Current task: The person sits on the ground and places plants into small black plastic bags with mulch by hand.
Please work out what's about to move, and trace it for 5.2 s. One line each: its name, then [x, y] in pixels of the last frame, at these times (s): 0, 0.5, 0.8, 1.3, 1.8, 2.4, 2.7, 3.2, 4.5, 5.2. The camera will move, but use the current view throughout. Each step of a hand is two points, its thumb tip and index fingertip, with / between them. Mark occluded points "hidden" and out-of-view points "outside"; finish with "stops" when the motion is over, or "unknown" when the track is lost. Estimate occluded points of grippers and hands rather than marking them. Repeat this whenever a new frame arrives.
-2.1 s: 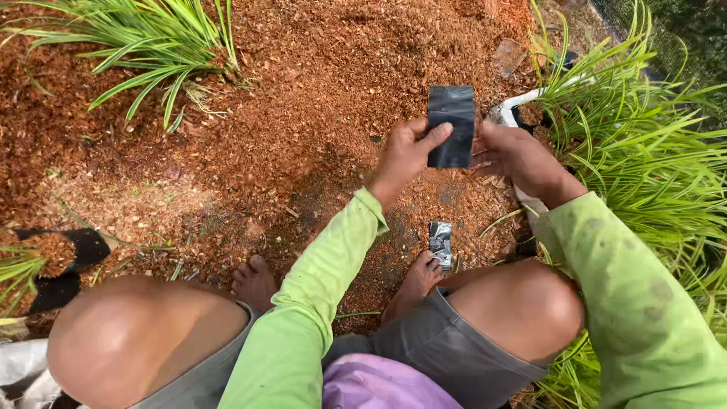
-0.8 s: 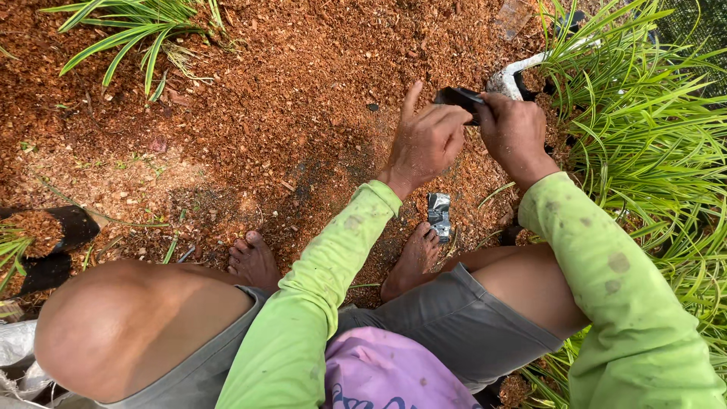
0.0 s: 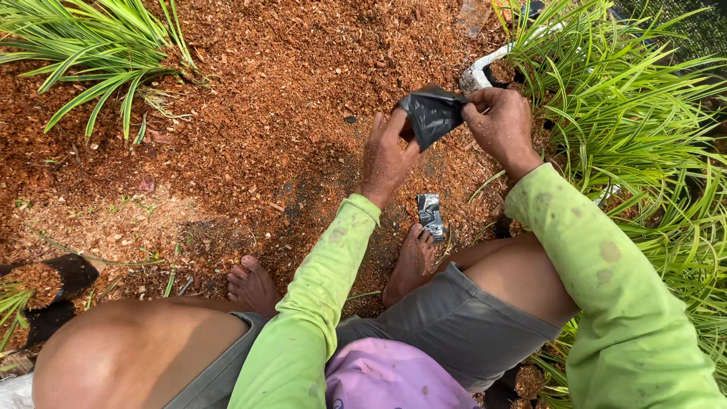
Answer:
small black plastic bag: [431, 116] [420, 127] [424, 121] [398, 152] [409, 136] [394, 150] [382, 155] hidden [382, 151] [383, 171]
left hand: [410, 137]/[412, 122] [407, 121]/[414, 128] [432, 135]/[423, 118] [386, 163]/[401, 155] [332, 103]/[331, 80] [329, 98]/[302, 64] [346, 91]/[302, 85] [395, 139]/[397, 146] [410, 219]/[408, 203] [383, 178]/[379, 180]
right hand: [472, 108]/[466, 107] [443, 123]/[428, 88] [456, 112]/[449, 100] [401, 132]/[391, 134] [424, 136]/[413, 129] [412, 152]/[401, 141] [399, 161]/[390, 149] [399, 175]/[392, 167] [401, 152]/[405, 154] [394, 169]/[395, 172]

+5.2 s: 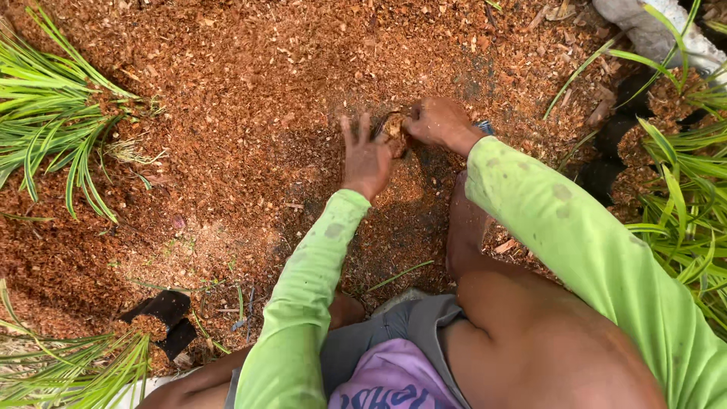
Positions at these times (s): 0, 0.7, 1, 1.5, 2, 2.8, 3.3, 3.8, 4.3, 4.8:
small black plastic bag: [393, 133] [404, 131] [400, 139] [409, 127] [409, 127] [409, 127] [417, 118] [414, 113] [415, 120] [410, 134]
green striped-leaf seedling: hidden hidden hidden hidden outside [371, 53] [488, 46] [505, 61] [500, 67] [434, 96]
left hand: [389, 154]/[388, 151] [407, 157]/[411, 139] [406, 157]/[409, 134] [165, 115]/[158, 109] [46, 95]/[38, 97] [377, 130]/[379, 126] [403, 126]/[398, 112] [404, 132]/[408, 117] [410, 142]/[408, 126] [396, 146]/[400, 132]
right hand: [408, 121]/[414, 119] [410, 126]/[423, 131] [411, 138]/[418, 139] [449, 81]/[456, 99] [453, 89]/[460, 102] [393, 127]/[392, 91] [463, 82]/[467, 88] [460, 80]/[480, 111] [447, 86]/[463, 97] [411, 117]/[426, 119]

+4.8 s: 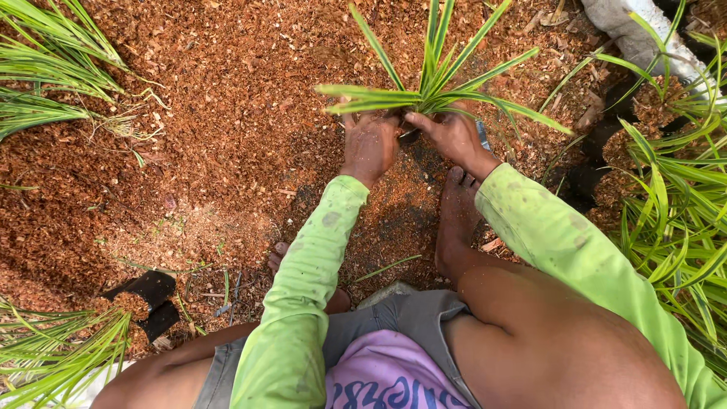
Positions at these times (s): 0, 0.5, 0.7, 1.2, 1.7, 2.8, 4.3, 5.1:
small black plastic bag: [406, 128] [404, 128] [403, 129] [401, 129] hidden [400, 126] [409, 112] [405, 119]
green striped-leaf seedling: [429, 89] [411, 97] [414, 118] [404, 162] [412, 152] [415, 93] [408, 62] [411, 78]
left hand: [391, 138]/[396, 125] [389, 106]/[397, 100] [378, 107]/[390, 104] [342, 88]/[342, 30] [407, 105]/[413, 96] [373, 114]/[375, 90] [402, 121]/[397, 102] [397, 129]/[402, 129]
right hand: [406, 108]/[420, 112] [400, 131]/[407, 133] [407, 128]/[422, 136] [434, 141]/[414, 144] [419, 152]/[420, 144] [418, 113]/[426, 116] [417, 109]/[421, 106] [413, 106]/[425, 110]

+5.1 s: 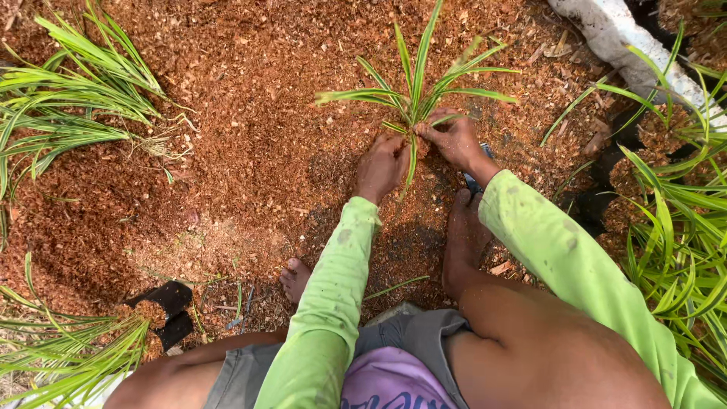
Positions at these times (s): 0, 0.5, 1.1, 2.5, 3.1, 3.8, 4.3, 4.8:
green striped-leaf seedling: [416, 102] [435, 110] [442, 104] [435, 106] [439, 114] [373, 117] [435, 105] [420, 122]
left hand: [402, 150]/[407, 149] [414, 149]/[412, 135] [376, 157]/[368, 129] [397, 165]/[406, 144] [387, 166]/[402, 144] [391, 154]/[381, 127] [398, 155]/[414, 135] [354, 116]/[354, 96]
right hand: [418, 129]/[429, 133] [416, 141]/[426, 141] [419, 134]/[432, 135] [426, 151]/[422, 148] [427, 157]/[445, 141] [428, 154]/[442, 125] [423, 137]/[420, 130] [407, 146]/[415, 125]

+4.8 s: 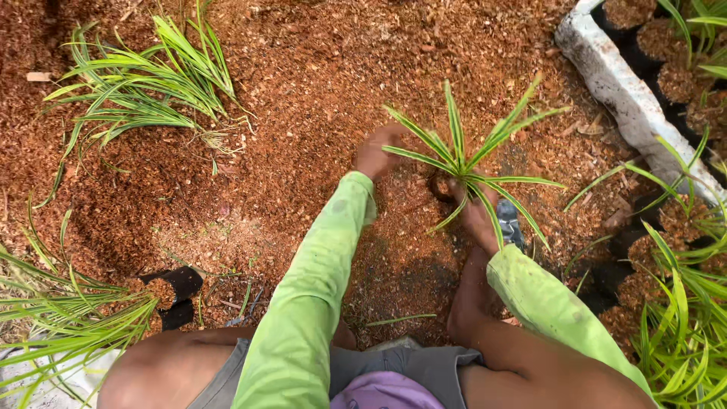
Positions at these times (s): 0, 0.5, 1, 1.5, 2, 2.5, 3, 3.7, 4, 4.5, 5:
small black plastic bag: [445, 185] [440, 179] [456, 185] [455, 194] [444, 199] [439, 194] [451, 198] [450, 175] [456, 175] [457, 174] [459, 183]
green striped-leaf seedling: [462, 165] [454, 151] [470, 156] [459, 167] [453, 172] [447, 174] [458, 185] [456, 172] stops
left hand: [399, 149]/[403, 132] [368, 164]/[360, 163] [437, 187]/[436, 167] [434, 182]/[439, 166] [437, 185]/[443, 188] [444, 144]/[435, 167] [437, 193]/[437, 202] [439, 180]/[443, 180] [413, 138]/[416, 126] [430, 148]/[442, 149] [447, 180]/[450, 167]
right hand: [448, 183]/[455, 167] [443, 178]/[455, 159] [459, 191]/[462, 176] [469, 185]/[470, 203] [458, 204]/[458, 203] [449, 201]/[447, 191] [462, 195]/[469, 174] [457, 174]/[456, 171] [456, 192]/[458, 161] [469, 181]/[463, 171] [454, 204]/[466, 167]

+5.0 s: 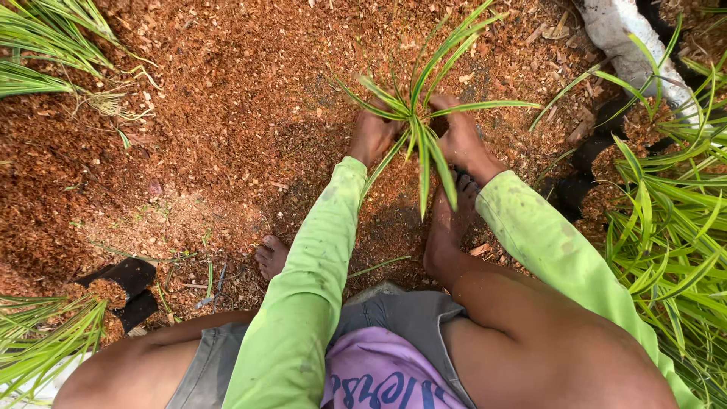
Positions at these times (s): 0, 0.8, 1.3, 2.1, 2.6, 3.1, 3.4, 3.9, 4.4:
small black plastic bag: [418, 125] [430, 127] [445, 131] [605, 86] stops
small black plastic bag: [475, 157] [475, 157] [475, 157] [475, 157] [478, 156] [484, 146] [484, 146] [484, 146] [467, 151]
green striped-leaf seedling: [416, 111] [438, 77] [434, 90] [686, 86] [673, 64] stops
left hand: [404, 115]/[405, 99] [417, 146]/[403, 110] [402, 159]/[418, 133] [364, 171]/[347, 149] [371, 106]/[360, 77] [412, 61]/[401, 80] [437, 122]/[431, 97] [501, 128]/[512, 97] [360, 245]/[387, 225]
right hand: [414, 144]/[424, 100] [419, 120]/[436, 89] [438, 133]/[443, 111] [593, 92]/[575, 97] [469, 176]/[491, 155] [585, 119]/[564, 124] [607, 103]/[595, 106] [592, 127]/[576, 131] [465, 179]/[482, 171]

